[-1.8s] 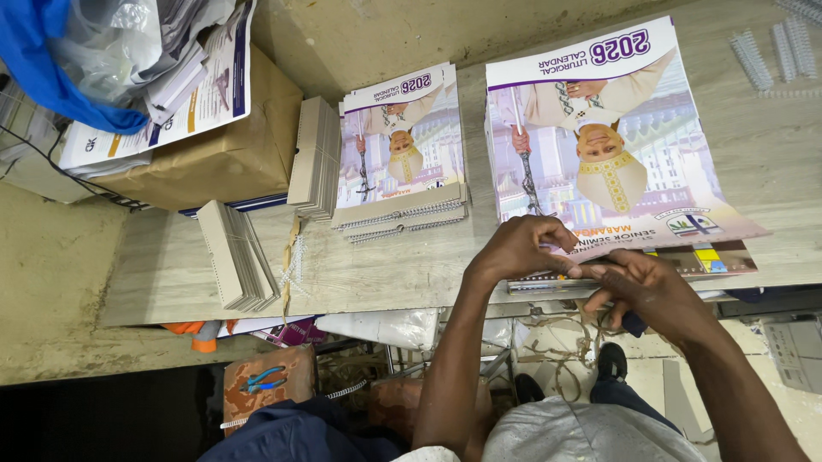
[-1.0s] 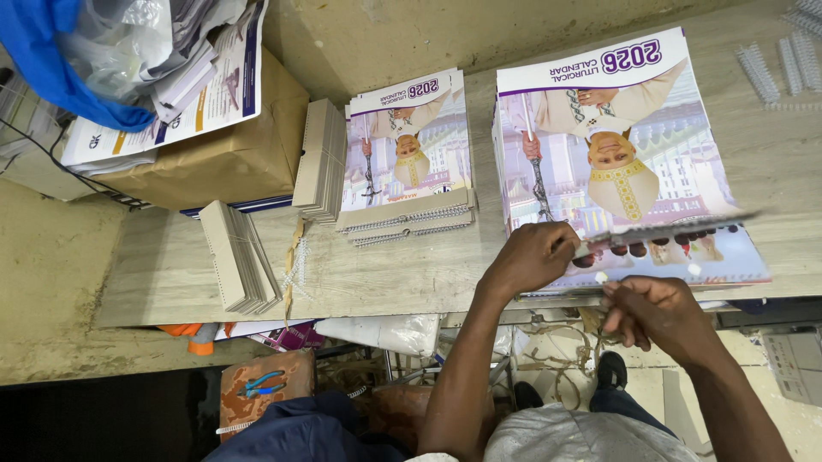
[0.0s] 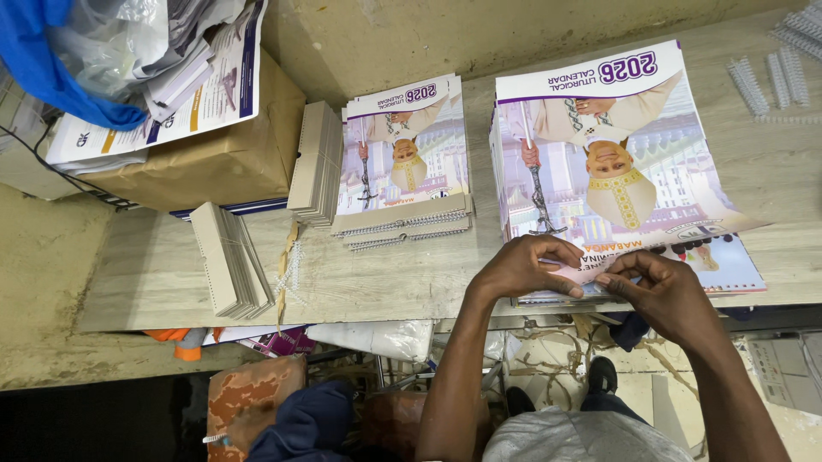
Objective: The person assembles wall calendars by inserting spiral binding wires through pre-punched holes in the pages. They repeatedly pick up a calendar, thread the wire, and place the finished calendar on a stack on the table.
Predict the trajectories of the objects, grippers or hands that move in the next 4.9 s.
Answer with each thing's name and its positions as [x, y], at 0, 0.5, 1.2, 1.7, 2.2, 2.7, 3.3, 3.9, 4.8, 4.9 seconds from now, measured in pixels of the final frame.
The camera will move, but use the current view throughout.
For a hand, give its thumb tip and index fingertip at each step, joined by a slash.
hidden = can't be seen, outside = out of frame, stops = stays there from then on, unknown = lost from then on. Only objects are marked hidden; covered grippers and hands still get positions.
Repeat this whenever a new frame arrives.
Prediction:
2026 liturgical wall calendar: [606, 151] [610, 162] [616, 154] [613, 155] [611, 155] [608, 154] [609, 155] [610, 150] [742, 24] [746, 35]
left hand: [579, 302]/[579, 273] [572, 296]/[589, 278] [593, 295]/[600, 275] [589, 277]/[587, 277] [594, 282]/[585, 283] [594, 280]/[580, 281] [595, 277]/[583, 284] [577, 262]/[575, 258] [604, 132]/[596, 153] [606, 142]/[587, 120]
right hand: [603, 286]/[609, 285] [675, 343]/[667, 345] [707, 355]/[687, 348] [630, 304]/[629, 274] [692, 295]/[705, 277] [687, 297]/[674, 274] [683, 284]/[677, 290] outside/[809, 199] outside outside

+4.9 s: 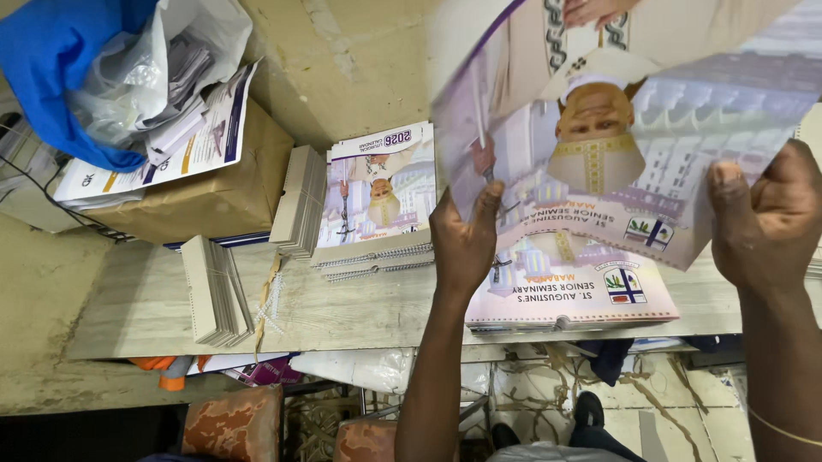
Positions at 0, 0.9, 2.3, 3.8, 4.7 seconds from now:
2026 liturgical wall calendar: [604, 109] [570, 145] [543, 229] stops
long punched cardboard strip: hidden hidden [635, 237] [583, 335] [585, 337]
white spiral binding wire: [715, 166] [715, 166] [715, 166] [715, 166] [678, 205]
left hand: [498, 192]/[494, 172] [486, 243]/[489, 244] [480, 355]/[493, 369] [471, 355]/[482, 360] [471, 360]/[483, 372]
right hand: [725, 173]/[734, 168] [654, 225]/[655, 227] [770, 319]/[734, 274] [695, 209]/[679, 199] [687, 232]/[705, 239]

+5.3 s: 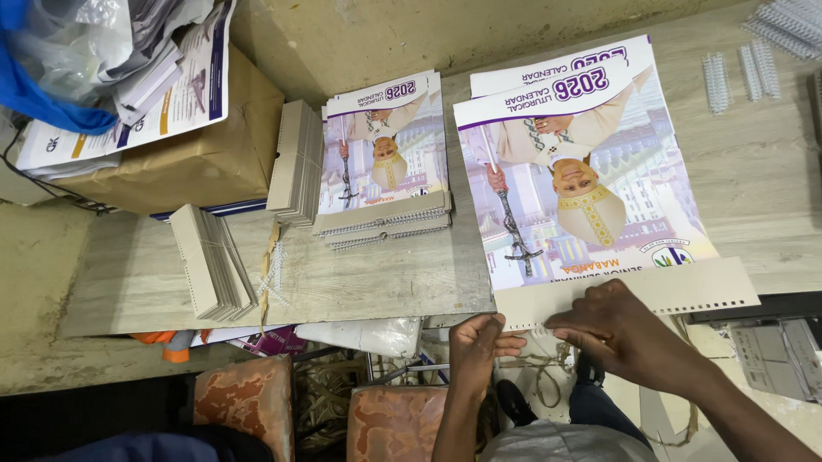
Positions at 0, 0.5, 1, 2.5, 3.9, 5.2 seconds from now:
long punched cardboard strip: [627, 294] [627, 297] [628, 294] [623, 288] [605, 301] [603, 298]
white spiral binding wire: [715, 82] [715, 82] [715, 82] [715, 82] [721, 71] [692, 129]
left hand: [502, 324]/[512, 332] [503, 323]/[510, 332] [521, 331]/[512, 317] [528, 324]/[532, 329] [543, 326]/[561, 338] [544, 328]/[560, 346]
right hand: [557, 345]/[546, 340] [536, 339]/[536, 336] [521, 376]/[575, 396] [604, 315]/[592, 323] [715, 105]/[738, 91] [666, 151]/[681, 161]

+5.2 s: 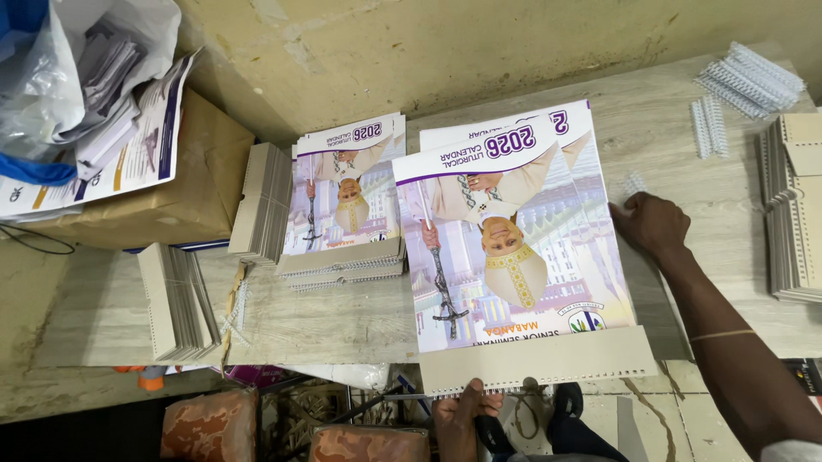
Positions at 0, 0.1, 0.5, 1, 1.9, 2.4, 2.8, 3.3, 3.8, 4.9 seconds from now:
2026 liturgical wall calendar: [511, 244] [510, 246] [502, 247] [502, 254] [503, 253] [505, 249] [505, 255] [506, 254] [504, 259] [488, 249]
long punched cardboard strip: [538, 362] [537, 361] [531, 360] [527, 362] [528, 361] [528, 353] [522, 360] [516, 357] [520, 362] [501, 285]
white spiral binding wire: [478, 390] [477, 390] [468, 389] [466, 394] [468, 391] [469, 383] [462, 390] [456, 387] [461, 393] [435, 297]
white spiral binding wire: [636, 190] [650, 180] [655, 208] [563, 412] [584, 396] [590, 382] [585, 394] [580, 391] [583, 400] [568, 302]
white spiral binding wire: [638, 187] [655, 176] [668, 183] stops
white spiral binding wire: [632, 191] [646, 180] [653, 193] stops
left hand: [479, 391]/[494, 409] [476, 391]/[493, 399] [475, 390]/[488, 415] [524, 383]/[548, 398] [545, 398]/[549, 406] [541, 395]/[547, 393] [533, 395]/[545, 396] [541, 399]/[552, 403] [549, 381]/[557, 413] [406, 313]/[409, 307]
right hand: [610, 211]/[627, 219] [604, 207]/[628, 211] [693, 216]/[666, 209] [585, 414]/[552, 403] [554, 385]/[589, 399] [567, 379]/[572, 393] [583, 383]/[577, 394] [607, 383]/[622, 365] [575, 440]/[589, 451] [584, 299]/[585, 303]

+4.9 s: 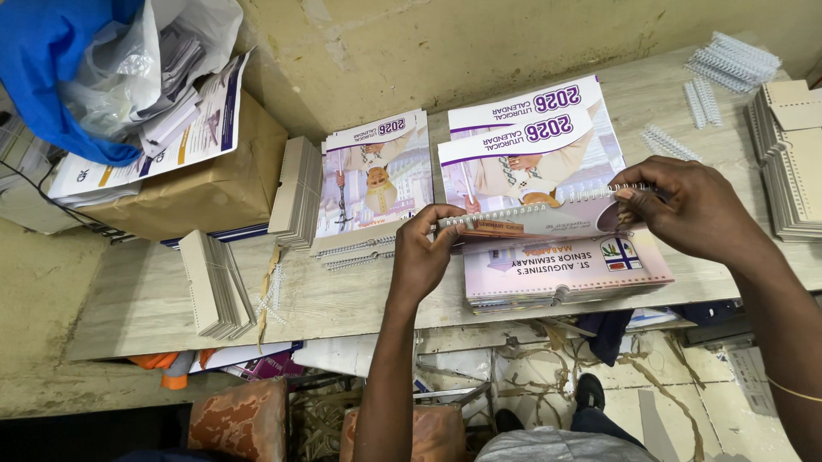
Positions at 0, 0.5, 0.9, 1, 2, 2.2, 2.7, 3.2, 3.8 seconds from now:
2026 liturgical wall calendar: [527, 180] [534, 219] [546, 225] [549, 226] [372, 182] stops
2026 liturgical wall calendar: [546, 193] [546, 193] [546, 193] [546, 193] [546, 193] [546, 193] [546, 193] [550, 182] [580, 112]
long punched cardboard strip: [539, 212] [548, 302] [571, 332] [572, 335] [372, 230] stops
white spiral binding wire: [485, 216] [494, 318] [510, 354] [512, 355] [335, 242] hidden hidden hidden hidden
white spiral binding wire: [606, 191] [597, 306] [629, 342] [629, 347] [392, 233] hidden hidden hidden hidden
left hand: [461, 232]/[463, 227] [507, 361]/[518, 332] [506, 349]/[511, 370] [509, 352]/[527, 366] [331, 236]/[328, 247] [409, 235]/[393, 250] [530, 287]/[514, 291] [525, 289]/[512, 289] [478, 188]/[484, 186]
right hand: [616, 201]/[618, 208] [627, 314]/[618, 312] [657, 373]/[640, 399] [664, 362]/[628, 369] [396, 226]/[400, 234] [412, 253]/[431, 233] [496, 370]/[486, 374] [641, 166]/[636, 187] [682, 162]/[676, 152]

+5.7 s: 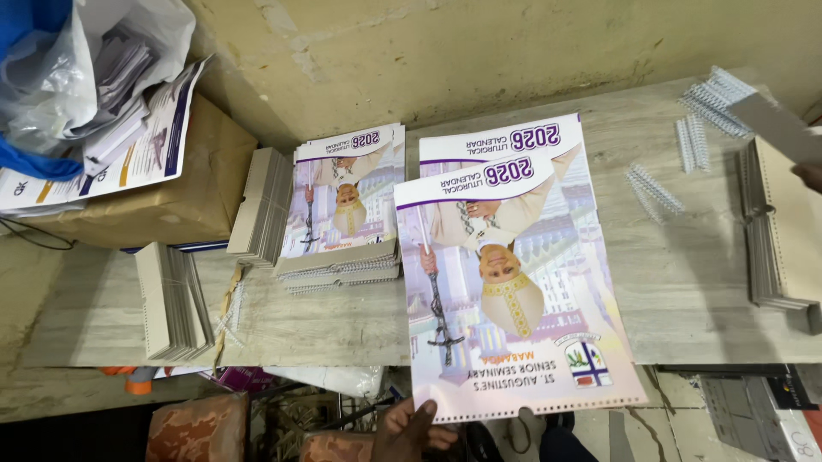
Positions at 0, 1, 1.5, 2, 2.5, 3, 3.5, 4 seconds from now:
2026 liturgical wall calendar: [505, 276] [503, 263] [503, 259] [505, 260] [502, 259] [501, 261] [508, 261] [513, 258]
short punched cardboard strip: [778, 126] [535, 305] hidden hidden hidden hidden hidden hidden
long punched cardboard strip: hidden hidden hidden [756, 172] [549, 365] [536, 370] [543, 377] [543, 379]
white spiral binding wire: [658, 189] [658, 189] [658, 189] [658, 189] [658, 189] [658, 189] [658, 189] [634, 196]
left hand: [434, 409]/[445, 403] [427, 400]/[444, 388] [427, 396]/[439, 388] [426, 395]/[436, 384] [423, 401]/[440, 403] [422, 403]/[437, 409] [431, 402]/[442, 399] [424, 403]/[435, 400]
right hand: [771, 164]/[783, 161] [560, 340]/[558, 280] unknown

